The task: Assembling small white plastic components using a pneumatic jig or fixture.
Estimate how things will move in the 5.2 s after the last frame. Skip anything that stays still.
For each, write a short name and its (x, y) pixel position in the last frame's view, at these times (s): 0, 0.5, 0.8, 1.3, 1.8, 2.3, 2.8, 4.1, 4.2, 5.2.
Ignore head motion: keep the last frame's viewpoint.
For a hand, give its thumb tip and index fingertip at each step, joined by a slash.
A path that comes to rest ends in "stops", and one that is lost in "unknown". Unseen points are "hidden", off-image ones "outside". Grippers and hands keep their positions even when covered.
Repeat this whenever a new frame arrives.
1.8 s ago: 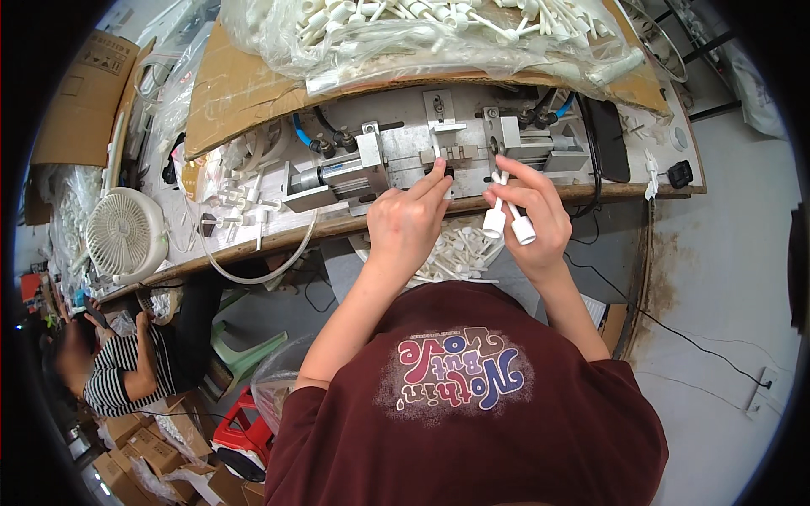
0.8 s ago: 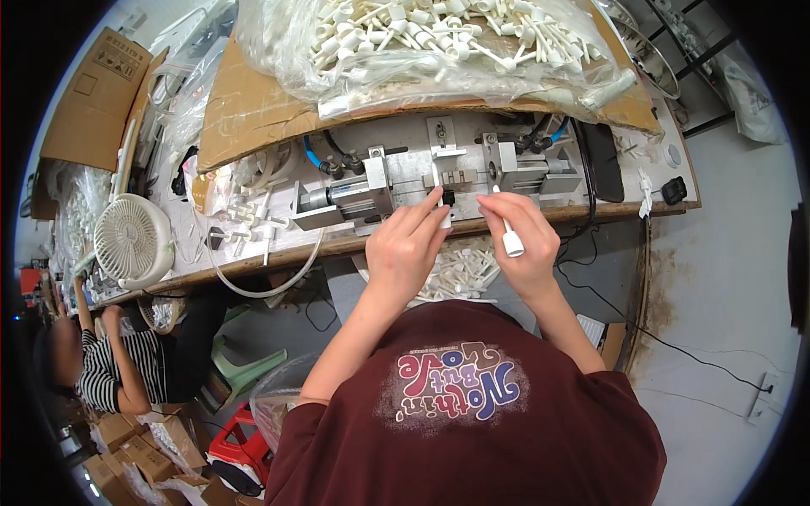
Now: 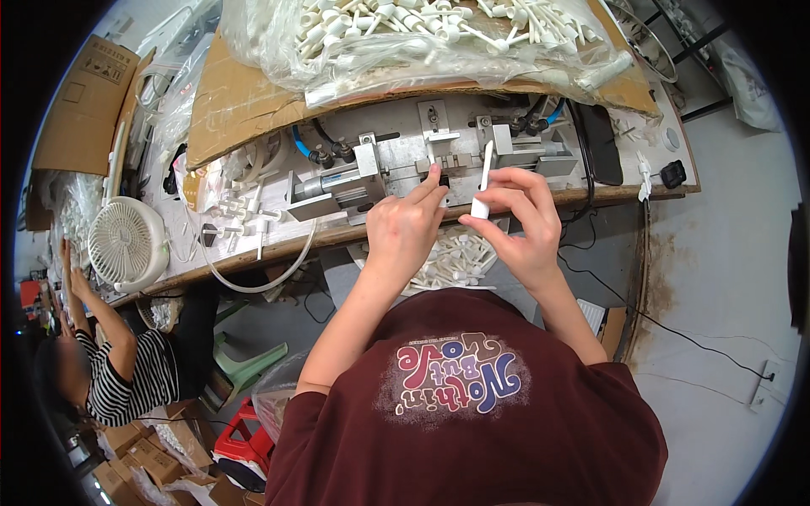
white plastic stem with cap: (433, 162) (445, 262) (449, 269) hidden hidden hidden hidden hidden hidden hidden
white plastic stem with cap: (483, 187) (438, 186) (432, 166) (438, 183) hidden hidden hidden hidden hidden hidden
white plastic stem with cap: hidden hidden hidden hidden hidden hidden hidden (432, 165) (435, 182) (434, 170)
white plastic stem with cap: hidden hidden hidden hidden hidden outside (466, 73) (513, 205) (517, 212) (506, 193)
white plastic stem with cap: hidden hidden hidden hidden hidden hidden (501, 31) (527, 188) (514, 193) (542, 200)
left hand: (439, 212)/(440, 193) (445, 278)/(446, 259) (451, 281)/(455, 262) (453, 276)/(455, 234) (446, 279)/(447, 236) (444, 278)/(451, 238) (435, 218)/(422, 171) (443, 211)/(441, 193) (435, 254)/(424, 244) (440, 216)/(442, 195)
right hand: (470, 218)/(484, 197) (444, 221)/(446, 203) (440, 210)/(439, 195) (449, 117)/(456, 96) (451, 35)/(432, 13) (467, 9)/outside (481, 61)/(464, 63) (517, 179)/(503, 163) (520, 187)/(507, 167) (522, 209)/(519, 177)

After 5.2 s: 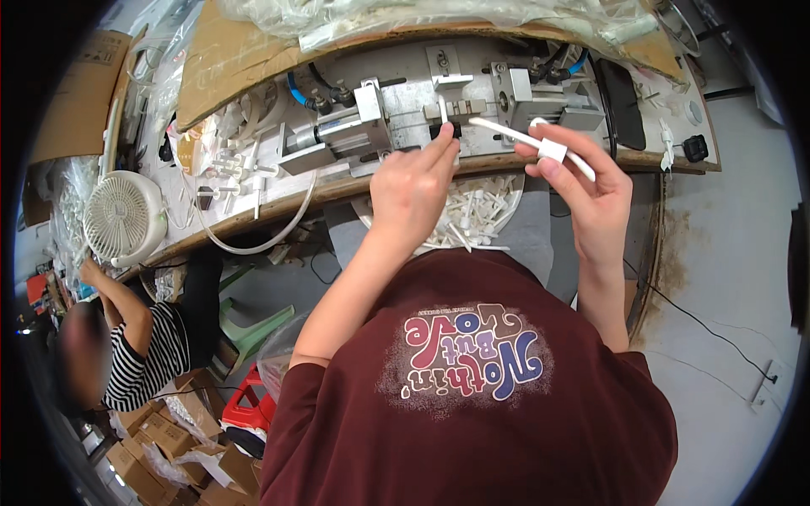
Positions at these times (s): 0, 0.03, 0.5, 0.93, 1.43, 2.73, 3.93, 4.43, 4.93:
white plastic stem with cap: (528, 139) (528, 140) (519, 150) (473, 141) (448, 128) (449, 133) hidden hidden hidden
white plastic stem with cap: (566, 152) (568, 153) (554, 157) (518, 168) (536, 145) (526, 161) (444, 111) (448, 127) hidden
left hand: (451, 168)/(453, 145) (451, 167)/(453, 144) (450, 161)/(453, 139) (492, 195)/(486, 151) (450, 170)/(453, 146) (495, 205)/(507, 175) (449, 163)/(450, 143) (457, 177)/(453, 157) (460, 247)/(464, 227)
right hand: (544, 160)/(541, 125) (545, 162)/(542, 128) (518, 176)/(535, 150) (490, 186)/(496, 162) (523, 161)/(513, 135) (530, 146)/(510, 148) (515, 80)/(507, 69) outside (410, 4)/outside

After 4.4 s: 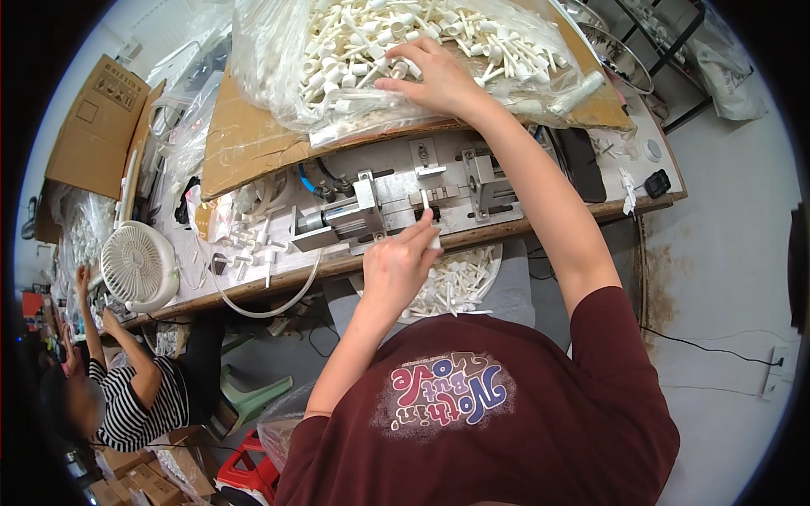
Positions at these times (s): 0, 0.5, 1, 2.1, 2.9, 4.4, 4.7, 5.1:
white plastic stem with cap: hidden hidden hidden (429, 120) (458, 219) hidden hidden hidden
white plastic stem with cap: hidden hidden hidden (390, 189) (408, 235) (418, 233) (428, 215) (424, 198)
white plastic stem with cap: hidden hidden hidden hidden (393, 249) (408, 256) (391, 259) (388, 260)
white plastic stem with cap: hidden hidden hidden hidden (379, 247) (385, 270) (369, 268) (360, 255)
left hand: (438, 252)/(434, 235) (445, 313)/(447, 294) (437, 309)/(437, 293) (389, 212)/(442, 181) (399, 231)/(410, 219) (425, 260)/(423, 244) (388, 243)/(407, 243) (364, 233)/(404, 242)
right hand: (379, 85)/(391, 58) (393, 103)/(412, 75) (404, 95)/(411, 71) (401, 190)/(412, 155) (446, 252)/(442, 229) (435, 270)/(431, 247) (441, 241)/(437, 227) (435, 238)/(435, 226)

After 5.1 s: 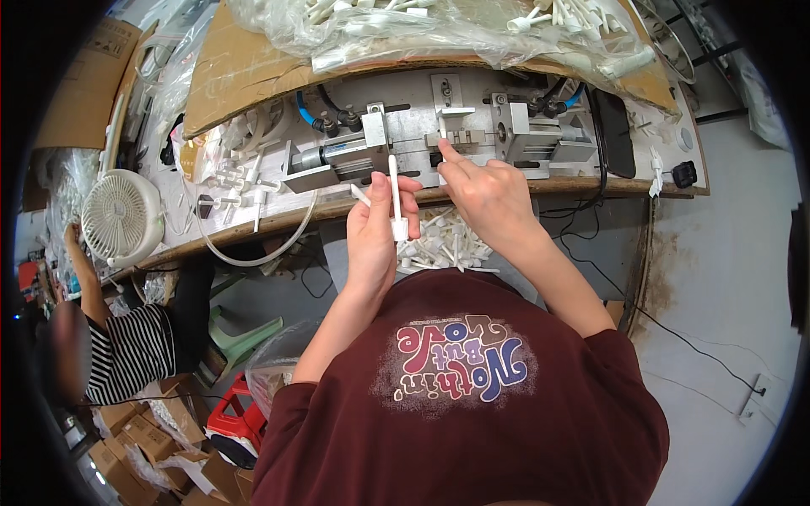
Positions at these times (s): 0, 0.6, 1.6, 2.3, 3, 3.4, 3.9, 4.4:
white plastic stem with cap: (396, 206) (435, 182) (441, 136) (451, 249) hidden hidden hidden hidden
white plastic stem with cap: (363, 199) (394, 183) (418, 179) (439, 164) (442, 140) (441, 141) (443, 146) hidden
left hand: (370, 174)/(416, 187) (403, 171)/(436, 176) (423, 216)/(411, 169) (442, 200)/(441, 175) (446, 191)/(450, 167) (443, 189)/(448, 169) (452, 198)/(451, 175) (452, 251)/(423, 189)
right hand: (451, 186)/(453, 173) (441, 219)/(443, 197) (452, 186)/(449, 170) (455, 262)/(451, 241) (455, 265)/(452, 248) (455, 254)/(458, 234) (476, 142)/(478, 134) (375, 16)/outside

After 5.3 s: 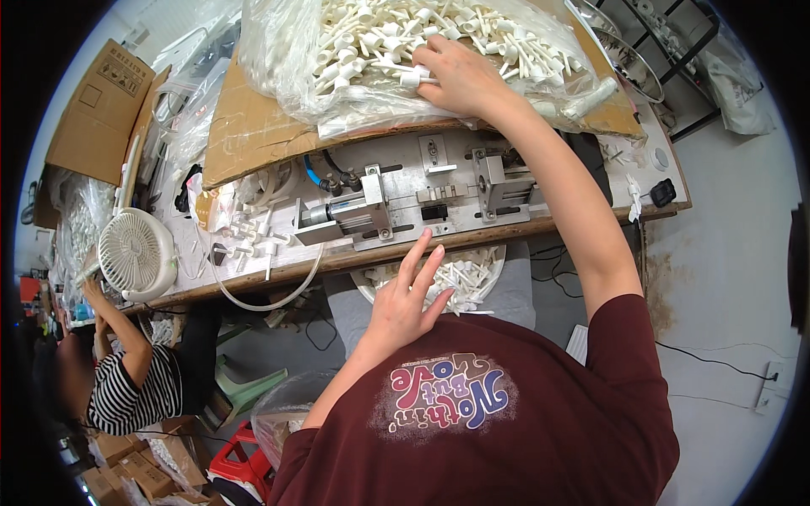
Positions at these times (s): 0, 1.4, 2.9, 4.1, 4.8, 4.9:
white plastic stem with cap: hidden hidden (436, 186) (433, 202) (431, 194) (430, 194)
white plastic stem with cap: hidden hidden (467, 189) (503, 191) stops
white plastic stem with cap: hidden hidden (490, 193) (517, 214) (522, 221) (522, 221)
left hand: (446, 292)/(437, 246) (449, 295)/(445, 251) (456, 233)/(452, 196) (433, 243)/(439, 223) stops
right hand: (424, 82)/(420, 62) (441, 76)/(437, 63) (463, 199)/(450, 181) (502, 203)/(481, 197) (499, 208)/(475, 203) (500, 208)/(476, 203)

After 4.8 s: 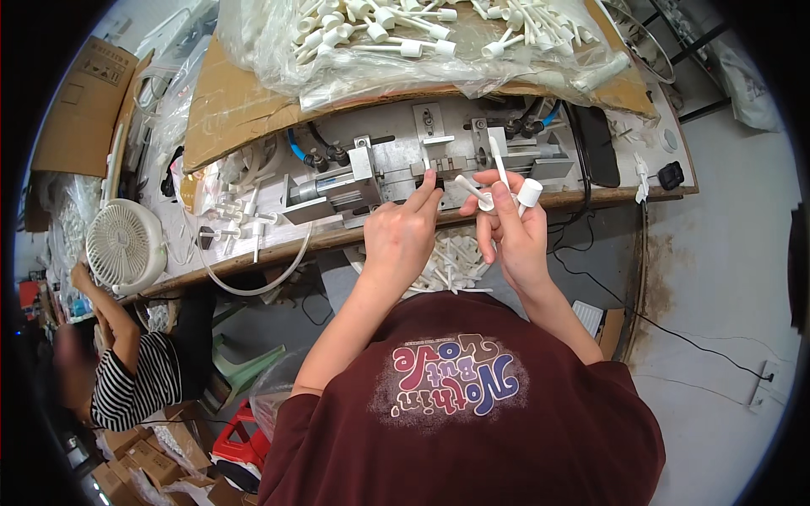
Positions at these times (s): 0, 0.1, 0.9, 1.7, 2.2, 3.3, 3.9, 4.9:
white plastic stem with cap: (476, 192) (477, 191) (436, 189) (428, 167) hidden hidden hidden hidden
white plastic stem with cap: (500, 168) (500, 168) (487, 174) (501, 199) (446, 207) (430, 187) hidden hidden
white plastic stem with cap: (526, 199) (527, 199) (508, 201) (528, 207) (505, 205) (467, 212) (428, 167) hidden
left hand: (429, 214)/(434, 195) (432, 214)/(433, 195) (445, 223)/(441, 199) (438, 215)/(437, 194) (453, 237)/(450, 213) (467, 247)/(458, 210) (435, 214)/(437, 192) (427, 287)/(400, 241)
right hand: (502, 185)/(475, 178) (503, 184)/(476, 177) (488, 191)/(472, 209) (508, 191)/(486, 195) (481, 195)/(465, 197) (464, 231)/(452, 195) (474, 232)/(469, 211) (432, 276)/(436, 234)

